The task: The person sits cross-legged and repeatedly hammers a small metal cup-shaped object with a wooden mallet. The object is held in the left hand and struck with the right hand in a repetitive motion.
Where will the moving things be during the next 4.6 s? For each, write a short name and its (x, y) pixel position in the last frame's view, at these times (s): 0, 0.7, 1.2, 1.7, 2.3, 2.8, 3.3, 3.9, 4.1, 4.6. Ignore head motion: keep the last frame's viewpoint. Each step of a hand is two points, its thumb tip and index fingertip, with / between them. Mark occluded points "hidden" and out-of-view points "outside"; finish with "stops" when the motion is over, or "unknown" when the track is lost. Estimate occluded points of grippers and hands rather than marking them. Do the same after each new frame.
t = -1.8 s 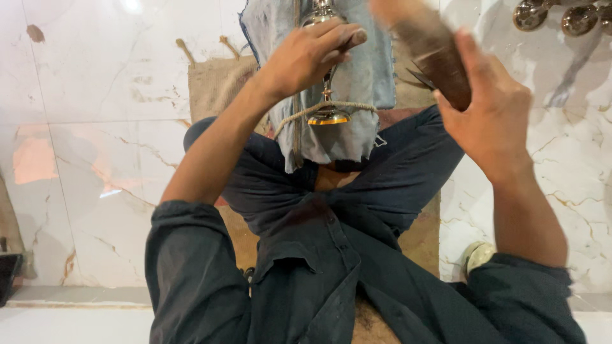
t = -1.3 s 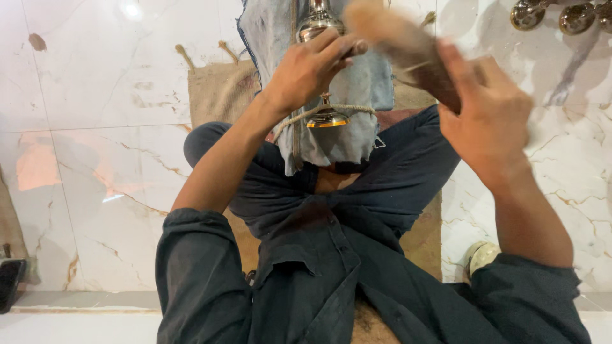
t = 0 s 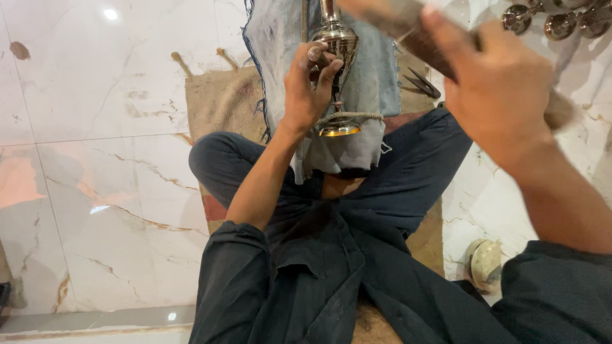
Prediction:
wooden mallet stick: (445, 50) (467, 53) (445, 101) (436, 128) (435, 97) (452, 71) (441, 36) (447, 39) (469, 41) (431, 112)
small metal chisel: (318, 59) (354, 49) (376, 61) (382, 69) (372, 60) (316, 30) (317, 50) (346, 38) (358, 38) (382, 47)
left hand: (338, 61)/(326, 43) (353, 65)/(360, 40) (364, 77)/(393, 55) (365, 80)/(394, 62) (358, 73)/(382, 51) (341, 47)/(335, 28) (336, 55)/(326, 40) (353, 54)/(349, 26) (359, 56)/(367, 29) (370, 65)/(396, 44)
right hand: (448, 64)/(427, 21) (450, 92)/(463, 39) (416, 133)/(463, 95) (394, 148)/(453, 118) (428, 132)/(467, 93) (438, 107)/(472, 51) (462, 44)/(404, 21) (482, 74)/(452, 26) (472, 80)/(469, 25) (406, 148)/(450, 111)

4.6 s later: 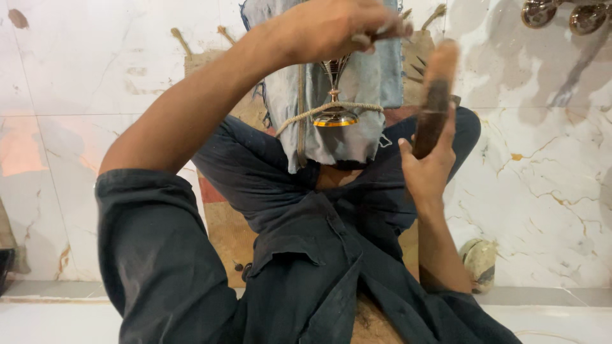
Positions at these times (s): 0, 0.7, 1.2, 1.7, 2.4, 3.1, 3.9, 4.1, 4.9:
wooden mallet stick: (434, 107) (459, 77) (460, 47) (431, 21) (455, 10) (454, 61) (515, 34) (505, 13) (460, 41)
small metal chisel: (384, 33) (375, 36) (351, 29) (308, 26) (343, 7) (376, 23) (370, 10) (361, 3) (277, 20)
left hand: (371, 53)/(399, 31) (361, 56)/(391, 31) (349, 45)/(357, 19) (334, 33)/(311, 5) (349, 29)/(345, 7) (366, 37)/(392, 3) (359, 34)/(376, 2) (355, 29)/(362, 3) (309, 32)/(297, 16)
right hand: (405, 143)/(454, 107) (426, 116)/(485, 69) (461, 90)/(486, 24) (462, 36)/outside (474, 32)/outside (466, 92)/(508, 38) (470, 79)/(520, 13) (492, 70)/outside (420, 86)/(460, 28)

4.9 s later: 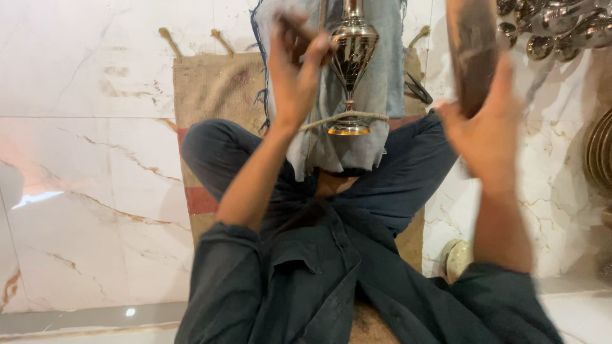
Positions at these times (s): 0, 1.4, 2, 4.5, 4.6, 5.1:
wooden mallet stick: (475, 62) (477, 9) (503, 20) hidden (543, 12) (547, 64)
small metal chisel: (301, 31) (338, 21) (366, 17) (357, 15) (370, 11) (396, 12)
left hand: (332, 44)/(320, 27) (359, 33)/(346, 11) (376, 32)/(378, 5) (372, 27)/(367, 0) (376, 27)/(374, 3) (381, 31)/(401, 3)
right hand: (435, 100)/(478, 51) (486, 33)/(494, 9) (496, 49)/(499, 22) unknown

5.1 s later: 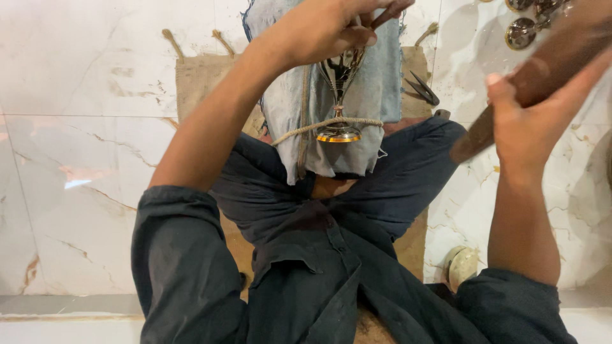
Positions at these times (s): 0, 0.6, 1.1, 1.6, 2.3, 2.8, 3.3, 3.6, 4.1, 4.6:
wooden mallet stick: (540, 75) (472, 3) (471, 3) (471, 3) (417, 136) (381, 223) (381, 223) (381, 223) (466, 154) (423, 80)
small metal chisel: (384, 16) (348, 12) (324, 13) (336, 7) (207, 52) (209, 65) (217, 60) (213, 43) (370, 34) (341, 32)
left hand: (370, 36)/(390, 7) (353, 29)/(343, 11) (343, 23)/outside (350, 23)/outside (226, 50)/(212, 41) (225, 53)/(211, 48) (232, 49)/(217, 44) (242, 42)/(222, 31) (363, 55)/(382, 14) (352, 52)/(350, 25)
right hand: (495, 95)/(592, 50) (497, 28)/(512, 1) (491, 19)/outside (475, 19)/outside (401, 158)/(435, 120) (341, 148)/(341, 135) (346, 139)/(344, 127) (369, 180)/(391, 148) (419, 171)/(470, 141) (469, 81)/(470, 6)

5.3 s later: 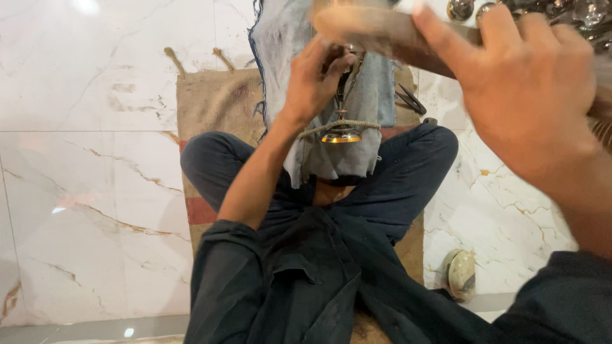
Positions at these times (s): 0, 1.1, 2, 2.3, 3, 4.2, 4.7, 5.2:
wooden mallet stick: (445, 48) (438, 76) (388, 8) outside outside (476, 67) (458, 74) (453, 88)
small metal chisel: (335, 54) (385, 43) (340, 28) (320, 40) (310, 49) (388, 42) (383, 38) (327, 23)
left hand: (353, 57)/(347, 45) (367, 63)/(394, 36) (349, 49)/(343, 13) (342, 51)/(329, 35) (334, 49)/(317, 39) (373, 60)/(393, 35) (368, 64)/(375, 48) (346, 43)/(345, 23)
right hand: (466, 57)/(439, 5) (440, 113)/(482, 76) (443, 40)/outside (446, 43)/outside (451, 43)/outside (450, 100)/(489, 58) (441, 114)/(485, 73) (410, 130)/(450, 88)

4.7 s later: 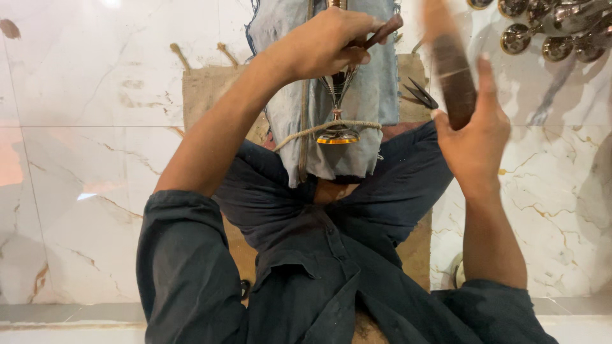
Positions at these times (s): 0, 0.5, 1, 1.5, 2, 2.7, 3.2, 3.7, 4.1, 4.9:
wooden mallet stick: (453, 76) (449, 91) (404, 113) (466, 90) (468, 80) (460, 72) (454, 81) (464, 61) (448, 89) (420, 103)
small metal chisel: (381, 33) (319, 20) (306, 63) (376, 45) (372, 53) (307, 88) (319, 55) (331, 60) (373, 57) (380, 40)
left hand: (365, 61)/(372, 44) (340, 41)/(337, 19) (338, 71)/(326, 51) (364, 66)/(388, 35) (360, 71)/(385, 45) (320, 76)/(313, 72) (337, 63)/(325, 41) (345, 65)/(339, 50) (363, 71)/(385, 44) (365, 57)/(385, 30)
right hand: (445, 114)/(494, 70) (411, 131)/(454, 87) (372, 139)/(399, 106) (431, 112)/(482, 76) (440, 107)/(476, 67) (416, 80)/(382, 37) (455, 74)/(425, 35) (473, 52)/(454, 18) (448, 108)/(482, 65) (391, 134)/(435, 101)

